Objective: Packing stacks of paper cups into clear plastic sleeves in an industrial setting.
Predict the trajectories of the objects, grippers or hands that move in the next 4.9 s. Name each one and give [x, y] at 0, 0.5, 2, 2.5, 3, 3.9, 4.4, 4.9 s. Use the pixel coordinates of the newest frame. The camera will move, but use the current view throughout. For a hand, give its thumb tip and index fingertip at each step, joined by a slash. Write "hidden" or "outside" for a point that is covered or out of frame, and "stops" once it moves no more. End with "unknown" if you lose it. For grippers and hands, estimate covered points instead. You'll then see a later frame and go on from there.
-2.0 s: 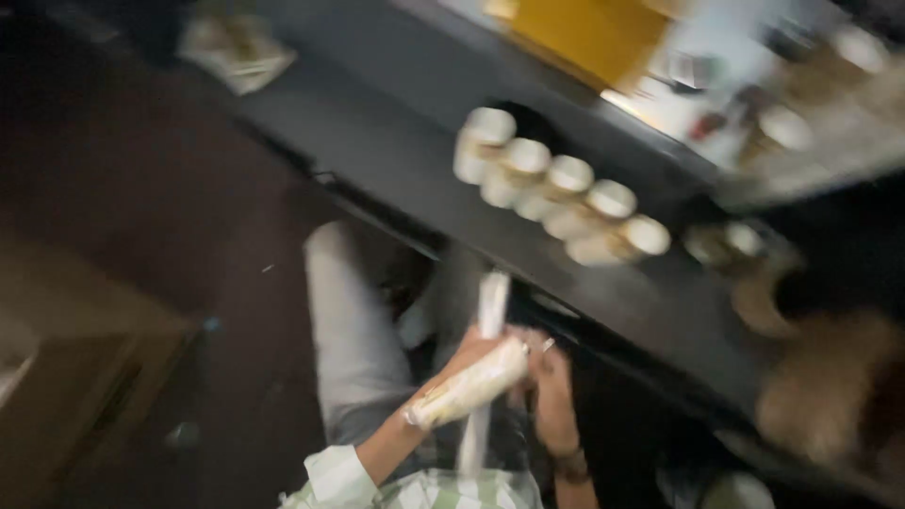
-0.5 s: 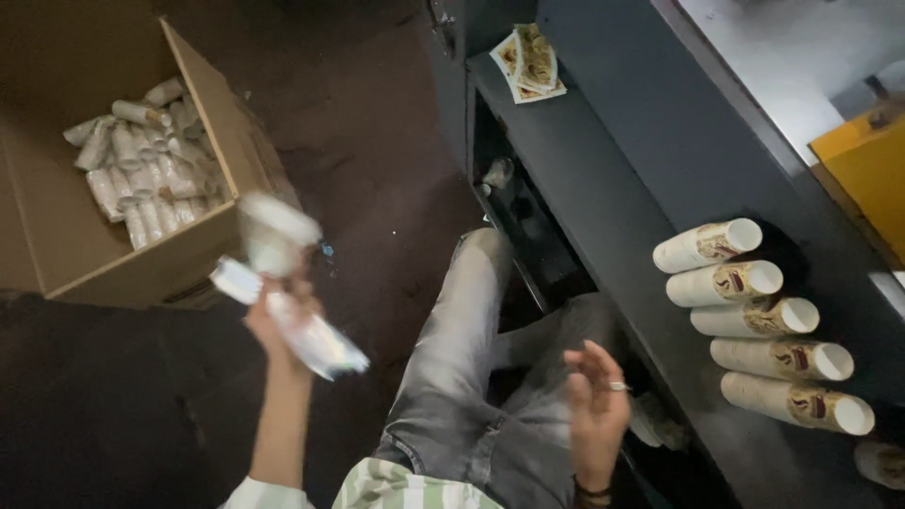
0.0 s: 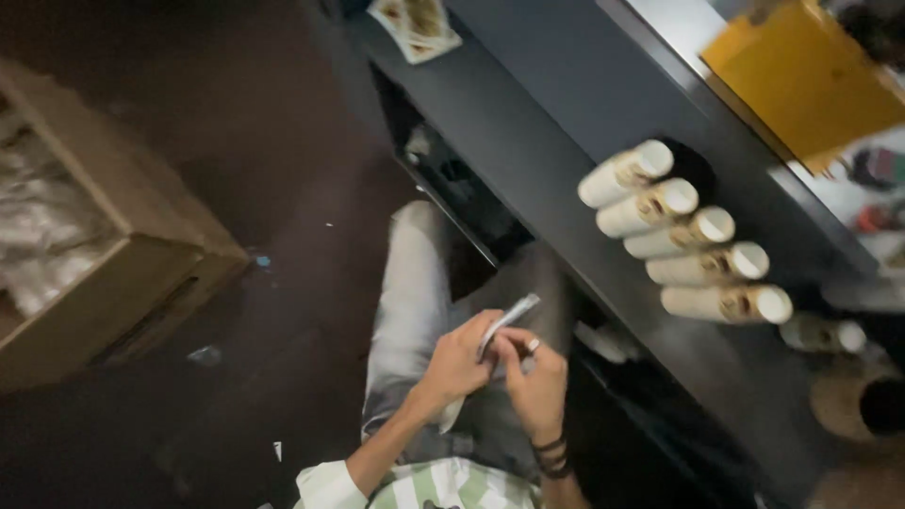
bundle of clear plastic sleeves: [488, 344] [514, 345] [483, 331] [514, 344] [505, 406] [528, 346] [501, 342] [278, 302]
stack of paper cups: [725, 304] [725, 304] [725, 304] [725, 304] [725, 304] [503, 405] [534, 395] [328, 273]
clear plastic sleeve: hidden hidden [497, 349] [559, 329] [514, 434] [509, 403] [536, 383] [330, 275]
left hand: [492, 352]/[500, 315] [509, 366]/[513, 333] [513, 347]/[512, 346] [536, 362]/[537, 363] [520, 417]/[520, 409] [557, 358]/[558, 360] [522, 360]/[530, 348] [295, 282]/[305, 283]
right hand: [499, 343]/[500, 331] [526, 347]/[523, 354] [568, 347]/[558, 328] [580, 355]/[565, 345] [534, 420]/[525, 408] [576, 378]/[553, 374] [570, 316]/[558, 304] [566, 337]/[575, 312]

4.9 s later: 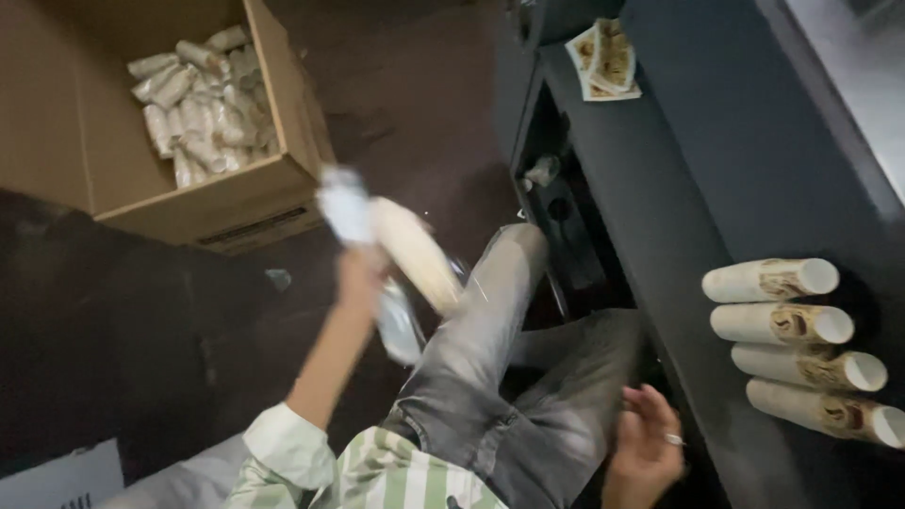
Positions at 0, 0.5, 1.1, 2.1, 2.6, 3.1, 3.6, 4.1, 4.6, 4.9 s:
bundle of clear plastic sleeves: [368, 262] [514, 346] [596, 422] [574, 426] [529, 382] [537, 378] [529, 455] [747, 435] [560, 392] [517, 400]
stack of paper cups: [824, 411] [824, 411] [824, 411] [824, 411] [824, 411] [824, 411] [824, 411] [824, 411] [522, 435] [501, 461]
clear plastic sleeve: hidden hidden [658, 422] [609, 422] [642, 423] [550, 422] [521, 469] [791, 425] [529, 435] [506, 455]
left hand: [389, 250]/[396, 255] [498, 321]/[523, 327] [581, 430]/[593, 395] [554, 427]/[569, 421] [560, 413]/[564, 405] [558, 389]/[557, 396] [526, 458]/[525, 445] [813, 456]/[807, 457] [586, 413]/[588, 418] [537, 424]/[547, 413]
right hand: [625, 410]/[642, 390] [578, 394]/[584, 379] [631, 409]/[628, 415] [629, 408]/[640, 398] [659, 423]/[650, 408] [608, 401]/[590, 397] [527, 470]/[523, 459] outside [601, 436]/[578, 414] [560, 422]/[537, 433]

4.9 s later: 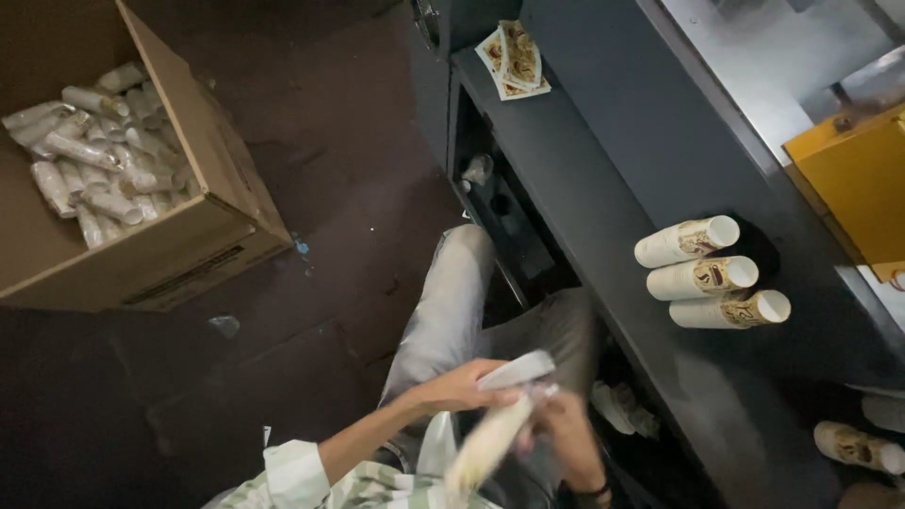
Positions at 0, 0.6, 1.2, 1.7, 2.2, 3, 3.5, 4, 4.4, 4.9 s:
bundle of clear plastic sleeves: [495, 382] [339, 273] [444, 335] [468, 340] [473, 333] [469, 332] [470, 334] [474, 335] [468, 331] [474, 310]
stack of paper cups: [488, 443] [386, 345] hidden hidden hidden hidden hidden hidden hidden hidden
short stack of paper cups: [858, 447] [858, 447] outside outside [846, 401] [895, 393] outside [826, 436] outside outside
stack of paper cups: outside outside outside outside [788, 381] [807, 364] stops
clear plastic sleeve: [492, 437] [391, 346] hidden hidden hidden hidden hidden hidden hidden hidden
left hand: [516, 400]/[525, 389] [420, 375]/[441, 368] [456, 286]/[477, 292] [484, 298]/[504, 301] [489, 299]/[509, 301] [487, 297]/[504, 297] [488, 298]/[504, 298] [489, 301]/[508, 303] [479, 295]/[500, 298] [482, 286]/[503, 287]
right hand: [539, 396]/[520, 410] [596, 399]/[621, 369] outside outside [776, 392]/[842, 382] [809, 374]/outside [818, 374]/outside [759, 416]/[814, 440] outside outside

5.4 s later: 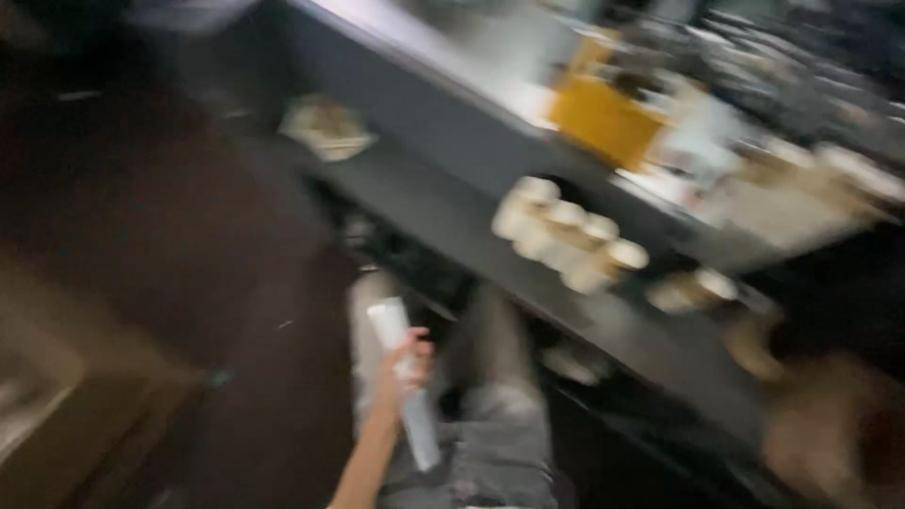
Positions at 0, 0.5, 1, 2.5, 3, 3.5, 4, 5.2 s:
bundle of clear plastic sleeves: [406, 379] [310, 373] [458, 401] [478, 421] [476, 424] stops
short stack of paper cups: [693, 291] [693, 291] [693, 291] [693, 291] [693, 291] [693, 291] [693, 291] [661, 347]
tall stack of paper cups: hidden [386, 389] [565, 350] [678, 271] [727, 272] [658, 327] [662, 314] [642, 315]
left hand: [407, 341]/[421, 331] [311, 343]/[316, 305] [468, 371]/[487, 379] [495, 394]/[502, 404] [494, 395]/[501, 404] stops
right hand: [667, 438]/[691, 405] [429, 420]/[425, 386] [471, 387]/[474, 364] [622, 293]/[660, 272] [642, 294]/[680, 277] [637, 331]/[669, 322] [646, 320]/[690, 298] [628, 346]/[661, 341]

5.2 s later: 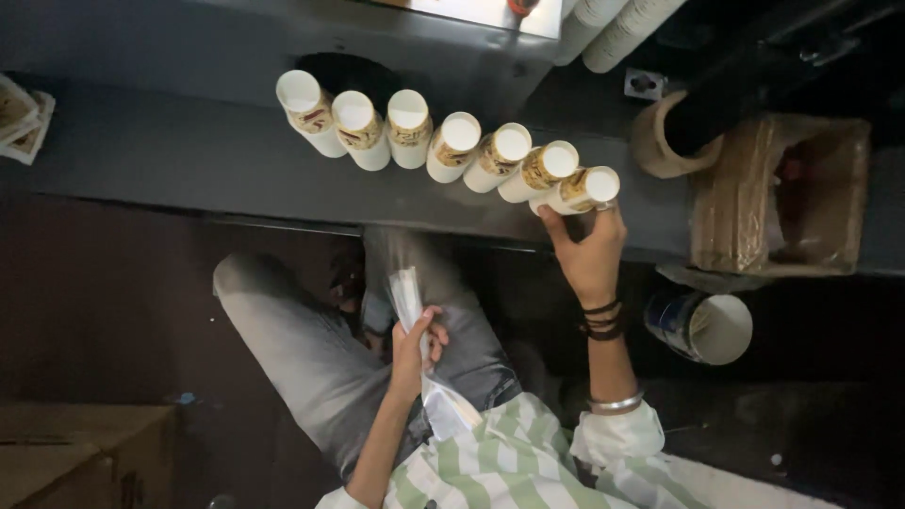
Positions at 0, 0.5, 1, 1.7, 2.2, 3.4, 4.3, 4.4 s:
bundle of clear plastic sleeves: [420, 344] [420, 340] [415, 338] [416, 340] [416, 340] [412, 336] [422, 320] [406, 308]
single paper cup: hidden hidden hidden [559, 132] [559, 132] [686, 164] hidden hidden
left hand: [426, 311]/[439, 313] [426, 310]/[438, 312] [423, 308]/[436, 309] [423, 310]/[435, 310] [422, 311]/[435, 311] [420, 309]/[433, 310] [427, 352]/[399, 308] [420, 345]/[394, 309]
right hand: [541, 208]/[576, 184] [678, 117]/[753, 57] unknown

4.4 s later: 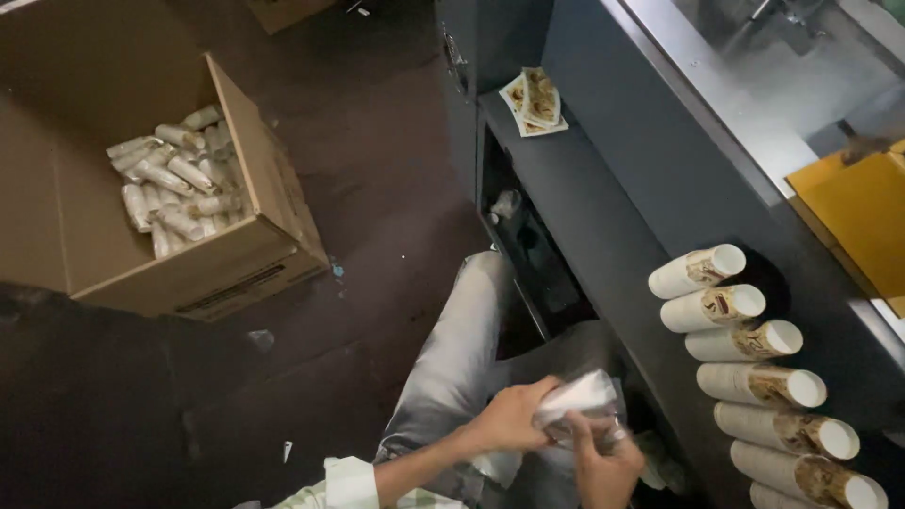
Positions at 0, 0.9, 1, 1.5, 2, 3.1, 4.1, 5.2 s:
bundle of clear plastic sleeves: [566, 403] [515, 395] [514, 399] [533, 480] outside [511, 406] [511, 396] [520, 425]
short stack of paper cups: [792, 499] [792, 499] [792, 499] [792, 499] [792, 499] [497, 472] hidden hidden
clear plastic sleeve: [594, 417] [558, 399] [550, 415] [518, 508] outside [499, 468] hidden hidden
clear plastic sleeve: hidden hidden hidden hidden hidden hidden [575, 409] [536, 464]
left hand: [556, 438]/[567, 396] [549, 400]/[557, 398] [550, 405]/[554, 409] [529, 497]/[529, 489] outside [528, 422]/[539, 404] [534, 421]/[534, 403] [543, 437]/[538, 440]
right hand: [580, 416]/[579, 418] [582, 410]/[575, 390] [582, 407]/[574, 394] [533, 485]/[526, 477] outside [546, 421]/[549, 391] [581, 409]/[573, 414] [555, 459]/[542, 467]

